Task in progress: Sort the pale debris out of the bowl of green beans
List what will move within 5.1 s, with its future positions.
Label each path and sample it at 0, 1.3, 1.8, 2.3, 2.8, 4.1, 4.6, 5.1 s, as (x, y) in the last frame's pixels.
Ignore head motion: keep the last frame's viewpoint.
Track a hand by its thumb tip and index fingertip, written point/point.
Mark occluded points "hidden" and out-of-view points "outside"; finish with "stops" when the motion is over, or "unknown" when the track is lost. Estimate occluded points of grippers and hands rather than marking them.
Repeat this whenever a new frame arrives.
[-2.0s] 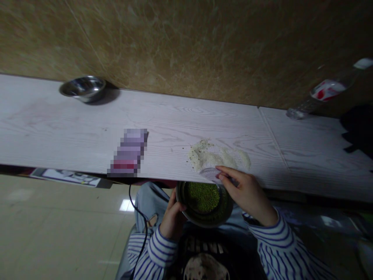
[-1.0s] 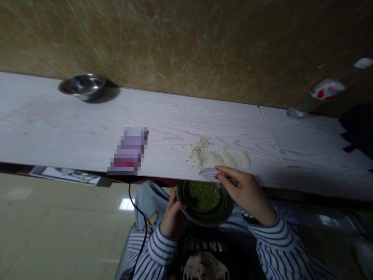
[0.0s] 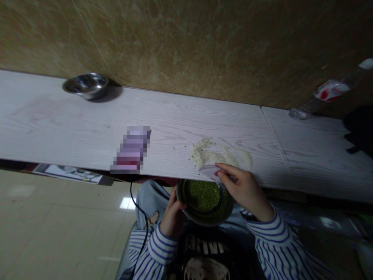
clear semicircular plastic scraper: (210, 171) (217, 166) (209, 169) (214, 168) (206, 168) (206, 166) (207, 164) (209, 163)
right hand: (221, 172)/(214, 165) (226, 167)/(219, 160) (219, 169)/(211, 163) (222, 169)/(215, 162) (216, 168)/(209, 162) (215, 167)/(208, 161) (214, 164)/(208, 158) (216, 163)/(210, 157)

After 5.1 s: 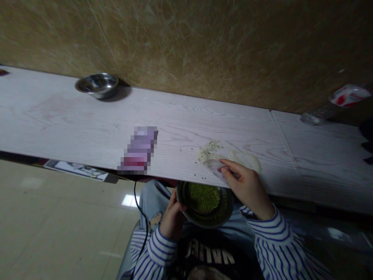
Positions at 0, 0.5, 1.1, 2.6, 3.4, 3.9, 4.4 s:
steel bowl of green mung beans: (205, 203) (205, 204) (205, 204) (198, 201) (203, 203) stops
clear semicircular plastic scraper: (216, 166) (209, 162) (212, 163) (198, 178) (226, 164) stops
left hand: (186, 206)/(186, 186) (185, 205)/(185, 185) (185, 205)/(184, 185) (179, 205)/(178, 182) (184, 204)/(183, 183) stops
right hand: (223, 168)/(217, 160) (218, 163)/(210, 156) (220, 165)/(213, 157) (210, 180)/(201, 172) (236, 167)/(229, 159) (235, 166)/(228, 158) (231, 167)/(225, 159)

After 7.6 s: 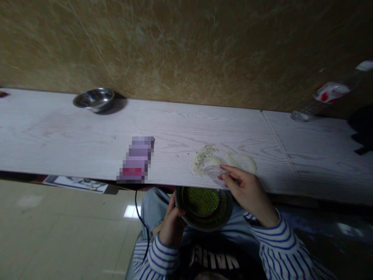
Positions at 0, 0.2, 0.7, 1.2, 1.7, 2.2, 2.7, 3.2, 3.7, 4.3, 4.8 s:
clear semicircular plastic scraper: (215, 173) (213, 174) (209, 175) (211, 178) (210, 178) (208, 179) (207, 179) (205, 176) (220, 168) (211, 170) (208, 172)
right hand: (222, 174)/(216, 166) (221, 176)/(215, 168) (218, 175)/(211, 167) (221, 179)/(213, 172) (220, 178)/(213, 172) (218, 181)/(210, 173) (218, 181)/(210, 173) (215, 177)/(208, 170) (228, 169)/(222, 162) (219, 171)/(213, 163) (217, 173)/(210, 166)

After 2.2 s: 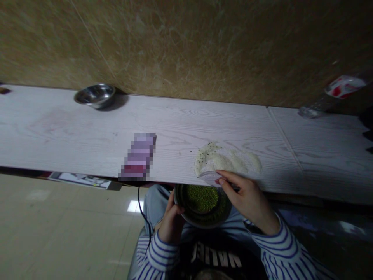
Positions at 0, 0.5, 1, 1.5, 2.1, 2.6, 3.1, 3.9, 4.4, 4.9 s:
clear semicircular plastic scraper: (211, 177) (210, 177) (208, 174) (224, 166) (214, 168) (211, 170) (209, 172) (211, 175) (210, 173) (207, 175)
right hand: (222, 179)/(213, 172) (221, 179)/(214, 171) (219, 176)/(211, 168) (232, 168)/(226, 160) (223, 169)/(216, 161) (220, 171)/(213, 164) (218, 173)/(211, 166) (220, 176)/(212, 169) (219, 174)/(212, 167) (217, 175)/(210, 169)

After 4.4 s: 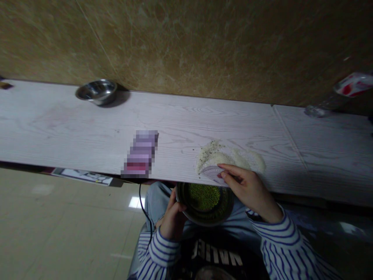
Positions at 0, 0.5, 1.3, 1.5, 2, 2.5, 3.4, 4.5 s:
clear semicircular plastic scraper: (213, 172) (210, 174) (221, 167) (214, 167) (211, 170) (213, 168) (202, 170) (202, 180)
right hand: (222, 173)/(215, 166) (220, 175)/(213, 168) (229, 168)/(223, 161) (223, 168)/(216, 161) (220, 171)/(212, 164) (222, 169)/(215, 162) (211, 170)/(204, 163) (214, 182)/(204, 176)

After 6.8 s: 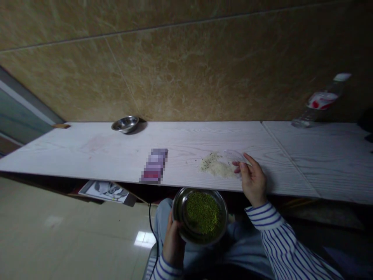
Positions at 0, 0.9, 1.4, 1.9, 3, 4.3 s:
steel bowl of green mung beans: (200, 216) (200, 213) hidden hidden (202, 206) (204, 210)
left hand: (182, 218)/(180, 201) (181, 206)/(182, 196) unknown
right hand: (241, 163)/(242, 154) (245, 162)/(245, 154) (241, 160)/(241, 152) (241, 160)/(241, 152) (238, 163)/(239, 155) (237, 153)/(235, 147)

